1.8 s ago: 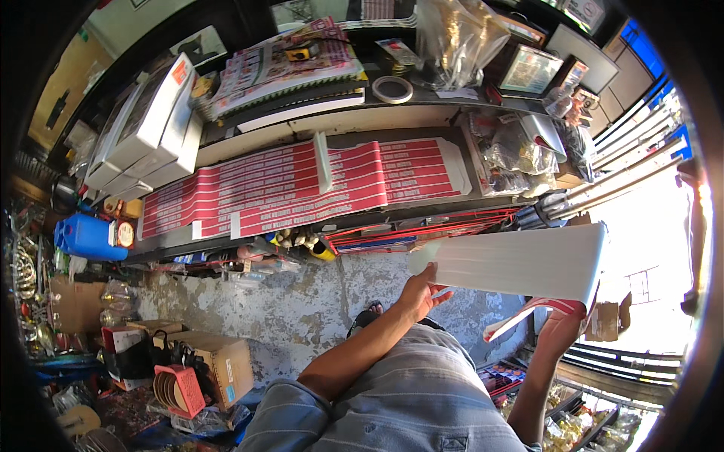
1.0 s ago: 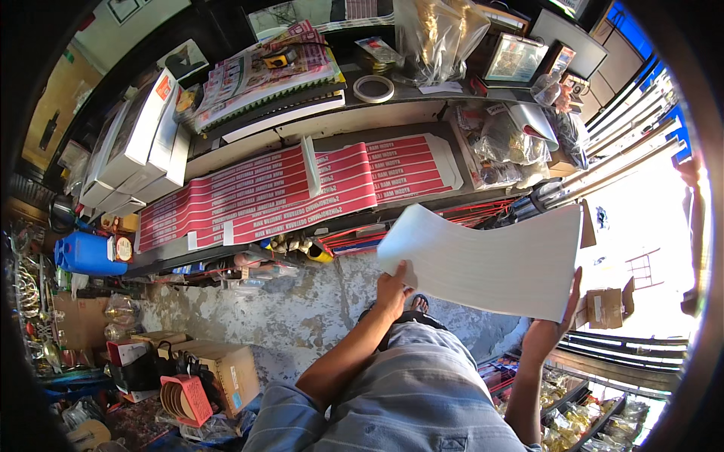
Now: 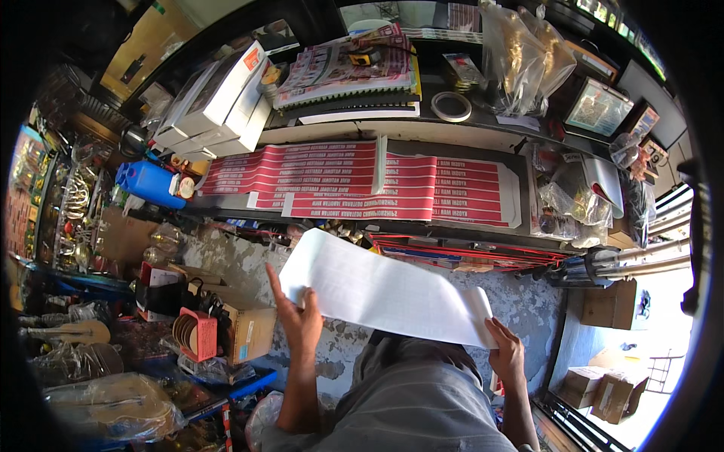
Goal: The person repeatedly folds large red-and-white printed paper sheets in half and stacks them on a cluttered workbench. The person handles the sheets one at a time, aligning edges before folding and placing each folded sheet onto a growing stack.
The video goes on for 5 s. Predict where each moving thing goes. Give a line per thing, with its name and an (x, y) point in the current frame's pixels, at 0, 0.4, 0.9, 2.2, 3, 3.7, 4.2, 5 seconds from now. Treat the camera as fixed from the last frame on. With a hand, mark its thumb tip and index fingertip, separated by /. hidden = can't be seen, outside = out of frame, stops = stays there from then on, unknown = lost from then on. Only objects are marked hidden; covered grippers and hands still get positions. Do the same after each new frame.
long white-backed red printed sheet: (385, 294) (372, 308) (327, 280) (322, 229) (498, 269) (527, 237) (373, 256) (543, 231)
left hand: (309, 290)/(267, 265) (276, 319)/(241, 294) (215, 283)/(200, 267) (248, 192)/(254, 182) (411, 216)/(419, 214) (402, 278)/(409, 239) (346, 261)/(369, 204) (446, 234)/(456, 222)
right hand: (500, 349)/(490, 321) (491, 330)/(475, 302) (425, 304)/(405, 284) (431, 311)/(430, 281) (544, 343)/(559, 337) (452, 276)/(487, 245) (348, 295)/(357, 262) (634, 271)/(641, 240)

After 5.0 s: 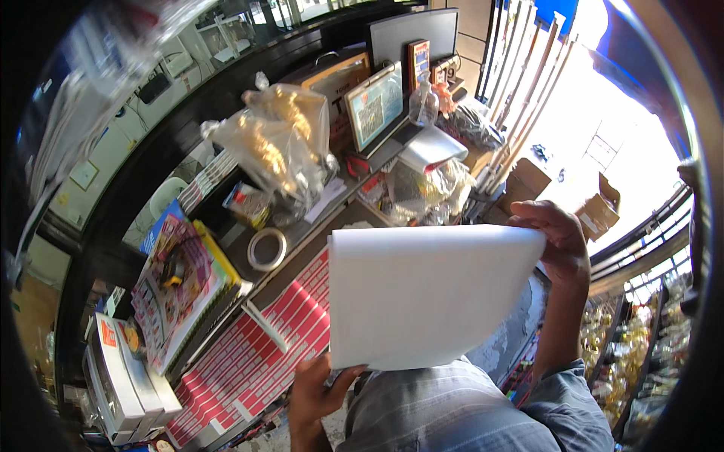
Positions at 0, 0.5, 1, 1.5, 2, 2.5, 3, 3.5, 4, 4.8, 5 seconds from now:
long white-backed red printed sheet: (424, 292) (430, 81) (348, 22) (344, 43) (333, 51) (335, 74) (335, 110) stops
left hand: (361, 367)/(357, 354) (388, 133)/(388, 117) (349, 10)/outside (332, 27)/(320, 18) (299, 44)/(294, 40) (335, 75)/(320, 66) (309, 206)/(293, 197) (373, 357)/(370, 364) (284, 347)/(272, 352) (274, 345)/(276, 348) (264, 350)/(262, 353)
right hand: (530, 246)/(513, 206) (468, 91)/(445, 25) outside (435, 6)/outside (413, 18)/(408, 9) (406, 34)/(408, 25) (460, 106)/(454, 91) (426, 255)/(412, 246) (416, 320)/(408, 310) (459, 335)/(457, 333) (458, 332)/(459, 329)

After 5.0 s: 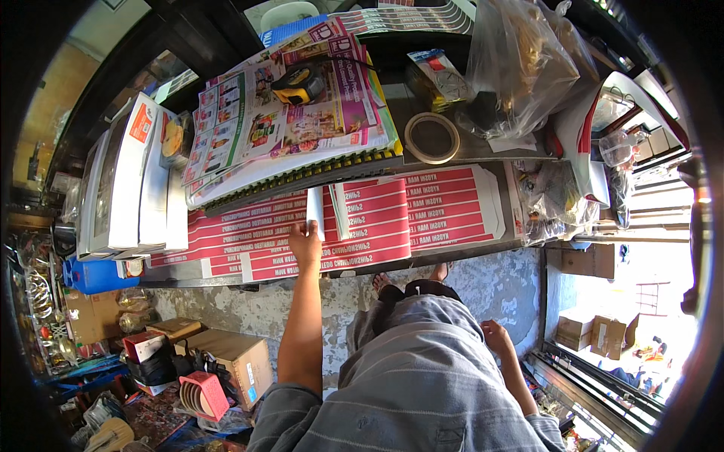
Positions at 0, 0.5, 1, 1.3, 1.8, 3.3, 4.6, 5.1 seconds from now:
red printed sheets with curled ends: (249, 228) (247, 228) (251, 226) (249, 228) (248, 226) (247, 228) (233, 231) (257, 224)
left hand: (313, 221)/(308, 222) (337, 219)/(330, 218) (322, 217)/(320, 226) (321, 215)/(310, 230) (310, 215)/(305, 204) (328, 213)/(323, 206) (258, 223)/(249, 211) (395, 227)/(395, 208)
right hand: (482, 327)/(482, 325) (480, 327)/(481, 325) (477, 332)/(479, 331) (477, 332)/(479, 332) (477, 331)/(476, 332) (475, 330)/(475, 331) (469, 322)/(470, 319) (467, 293)/(470, 284)

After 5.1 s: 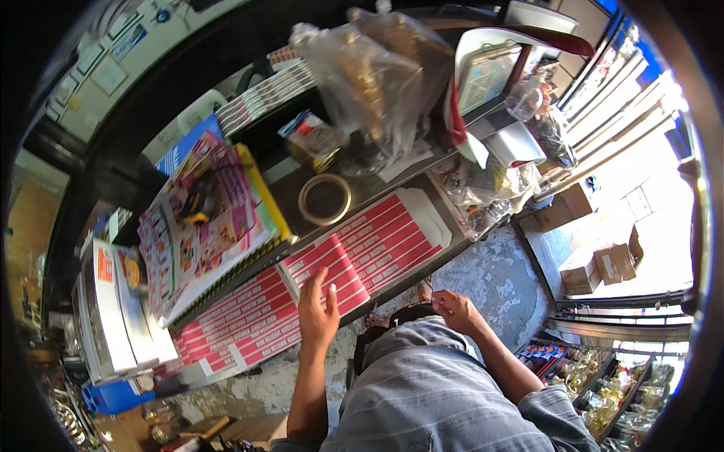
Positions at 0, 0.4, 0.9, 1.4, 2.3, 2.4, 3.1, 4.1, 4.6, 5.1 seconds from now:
long white-backed red printed sheet: hidden hidden hidden hidden hidden hidden hidden hidden (419, 266) (402, 287)
left hand: (332, 285)/(326, 269) outside/(541, 425) (367, 308)/(339, 287) (326, 304)/(315, 297) (337, 295)/(323, 269) (338, 293)/(322, 267) (420, 258)/(402, 233) (410, 254)/(396, 236) (386, 244)/(384, 236) (377, 312)/(348, 294)
right hand: (436, 309)/(435, 300) (449, 261)/(443, 243) (456, 264)/(454, 260) (450, 259)/(447, 254) (426, 239)/(429, 228) (426, 237)/(430, 225) (447, 271)/(445, 256) (428, 250)/(425, 245) (466, 273)/(459, 273) (462, 279)/(460, 279)

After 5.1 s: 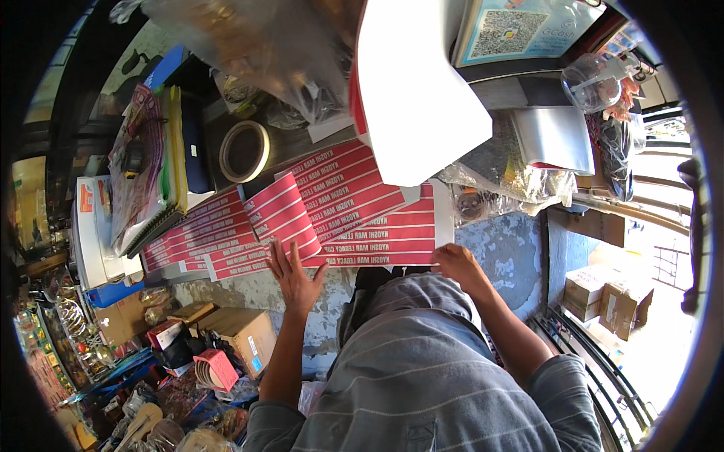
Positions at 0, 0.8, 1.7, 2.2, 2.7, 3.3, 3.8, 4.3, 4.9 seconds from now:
long white-backed red printed sheet: (368, 240) (360, 258) (361, 232) (366, 227) (368, 228) (347, 232) (356, 239) (399, 249) (464, 292)
red printed sheet with a hump: (288, 215) (282, 206) (284, 200) (283, 197) (295, 196) stops
left hand: (325, 262)/(294, 238) (296, 237)/(271, 208) (315, 243)/(286, 211) (313, 238)/(281, 213) (383, 254)/(355, 214) (406, 269)/(394, 237) (371, 252)/(353, 222) (339, 254)/(320, 230) (336, 261)/(316, 237)
right hand: (435, 258)/(437, 255) (440, 282)/(441, 282) (447, 230)/(452, 226) (455, 226)/(470, 218) (451, 229)/(458, 236) (435, 202)/(433, 209) (501, 241)/(495, 249) (578, 260)/(575, 239) unknown

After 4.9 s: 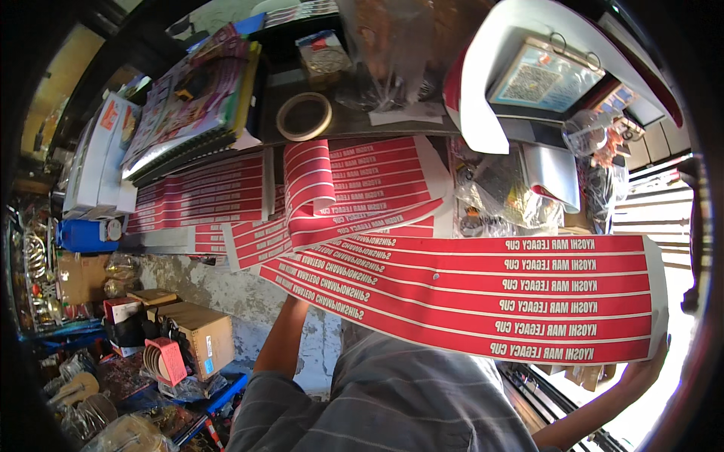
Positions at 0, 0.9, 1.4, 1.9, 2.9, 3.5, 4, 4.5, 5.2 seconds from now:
long white-backed red printed sheet: (464, 294) (508, 328) (551, 324) (538, 278) (498, 269) (444, 259) (563, 298) (550, 286) (525, 222)
left hand: (334, 262)/(319, 234) (322, 277)/(336, 269) (339, 251)/(385, 248) (418, 253)/(461, 246) (435, 244)/(444, 235) (318, 235)/(328, 225) (484, 301)/(482, 265) (538, 274)/(536, 271) (450, 201)/(452, 199)

